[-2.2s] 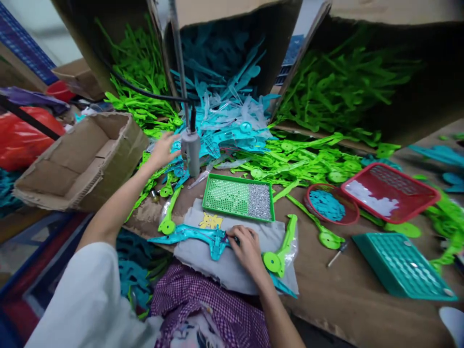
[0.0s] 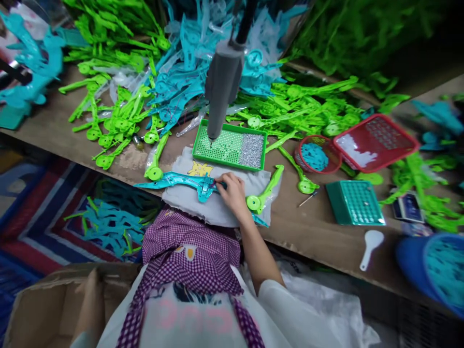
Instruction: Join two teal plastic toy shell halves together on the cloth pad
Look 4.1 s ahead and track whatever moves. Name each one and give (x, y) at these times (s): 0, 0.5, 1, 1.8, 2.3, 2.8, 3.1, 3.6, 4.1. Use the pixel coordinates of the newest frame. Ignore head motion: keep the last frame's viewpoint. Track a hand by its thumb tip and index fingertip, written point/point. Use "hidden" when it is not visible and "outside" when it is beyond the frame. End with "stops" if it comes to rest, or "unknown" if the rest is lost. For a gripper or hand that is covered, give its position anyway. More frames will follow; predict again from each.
right hand: (219, 183)/(215, 184) (218, 182)/(215, 183) (219, 182)/(216, 179) (233, 196)/(232, 193) (231, 198)/(228, 192) (233, 206)/(229, 197) (265, 202)/(262, 194) (285, 206)/(279, 201) (240, 202)/(236, 193)

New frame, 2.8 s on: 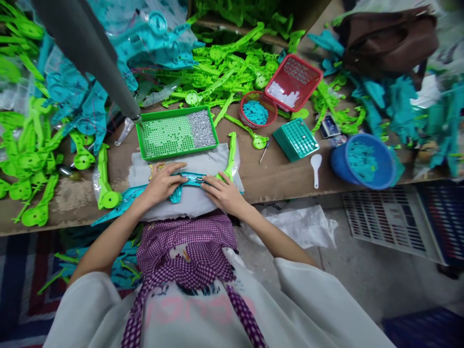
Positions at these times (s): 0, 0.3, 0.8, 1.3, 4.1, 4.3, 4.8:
teal toy shell cover half: hidden hidden hidden hidden (398, 60) (424, 58) (463, 55)
right hand: (207, 193)/(199, 187) (230, 178)/(224, 171) (247, 172)/(241, 169) (210, 188)/(203, 181) (417, 96)/(422, 94) (424, 84)/(416, 90) outside

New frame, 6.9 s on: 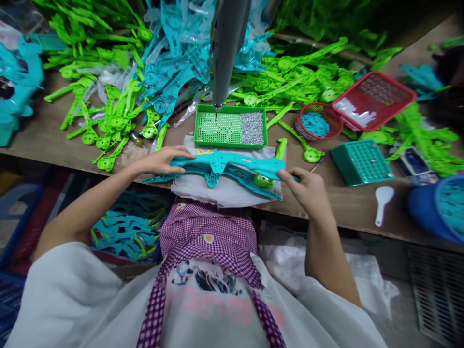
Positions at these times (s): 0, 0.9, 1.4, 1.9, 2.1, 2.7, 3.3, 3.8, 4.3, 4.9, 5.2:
teal toy shell cover half: (220, 162) (219, 168) (218, 168) (219, 169) (219, 169) (219, 169) (209, 170) stops
left hand: (186, 171)/(197, 159) (185, 174)/(193, 163) (185, 175)/(192, 160) (188, 176)/(194, 160) (188, 175)/(193, 159) (187, 178)/(193, 157) (158, 186)/(152, 185) (165, 184)/(162, 182) (163, 185)/(161, 183) (166, 183)/(163, 183) (169, 183)/(163, 183)
right hand: (278, 170)/(281, 180) (270, 181)/(273, 189) (269, 185)/(271, 192) (267, 196)/(265, 190) (266, 194)/(264, 187) (241, 181)/(235, 169) (198, 170)/(196, 160) (201, 168)/(199, 162) stops

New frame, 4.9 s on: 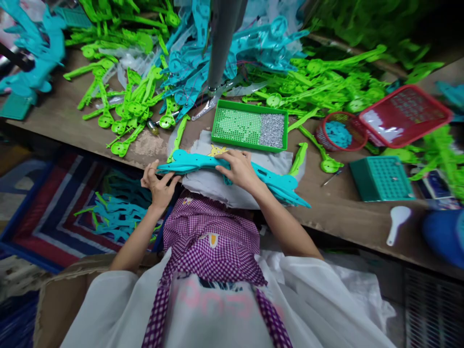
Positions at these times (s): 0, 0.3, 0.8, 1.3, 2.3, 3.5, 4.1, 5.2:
teal toy shell cover half: (223, 166) (225, 166) (228, 164) (227, 165) (226, 165) (235, 167) (234, 166) (238, 166)
left hand: (177, 175)/(174, 174) (181, 175)/(174, 174) (178, 170)/(176, 167) (180, 167)/(178, 153) (174, 169)/(171, 172) (210, 167)/(212, 157) (210, 166)/(211, 156) (213, 166)/(211, 155)
right hand: (217, 164)/(213, 158) (218, 164)/(214, 158) (221, 163)/(217, 157) (221, 163)/(217, 156) (216, 162)/(213, 157) (291, 164)/(283, 158) (285, 196)/(284, 187) (297, 204)/(287, 190)

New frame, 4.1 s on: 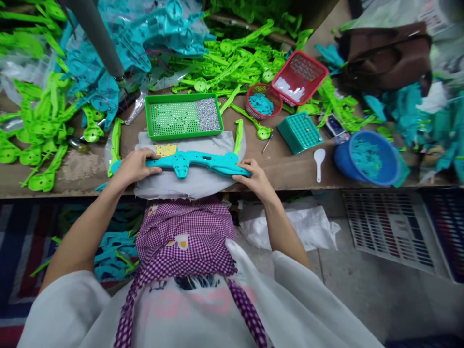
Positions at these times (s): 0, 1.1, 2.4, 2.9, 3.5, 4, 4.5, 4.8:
right hand: (233, 175)/(231, 166) (242, 179)/(233, 168) (232, 175)/(242, 164) (233, 176)/(233, 169) (228, 178)/(236, 182) (255, 183)/(250, 169) (203, 176)/(197, 172) (206, 174)/(203, 164)

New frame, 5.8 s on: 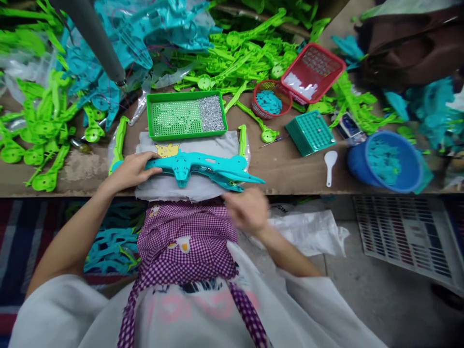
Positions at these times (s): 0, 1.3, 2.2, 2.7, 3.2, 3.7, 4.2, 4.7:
teal toy shell cover half: (183, 165) (183, 173) (187, 169) (188, 169) (193, 168) stops
teal toy shell base half: (183, 177) hidden hidden hidden (194, 176) hidden hidden hidden
left hand: (161, 170)/(160, 159) (162, 176)/(162, 166) (167, 173)/(166, 166) (166, 174)/(167, 167) (172, 173)/(174, 164) (171, 173)/(172, 163) (172, 173)/(175, 164) (178, 173)/(182, 162)
right hand: (224, 197)/(215, 190) (227, 184)/(221, 172) (222, 184)/(209, 173) (224, 184)/(217, 169) (199, 183)/(194, 168) (196, 184)/(191, 159) stops

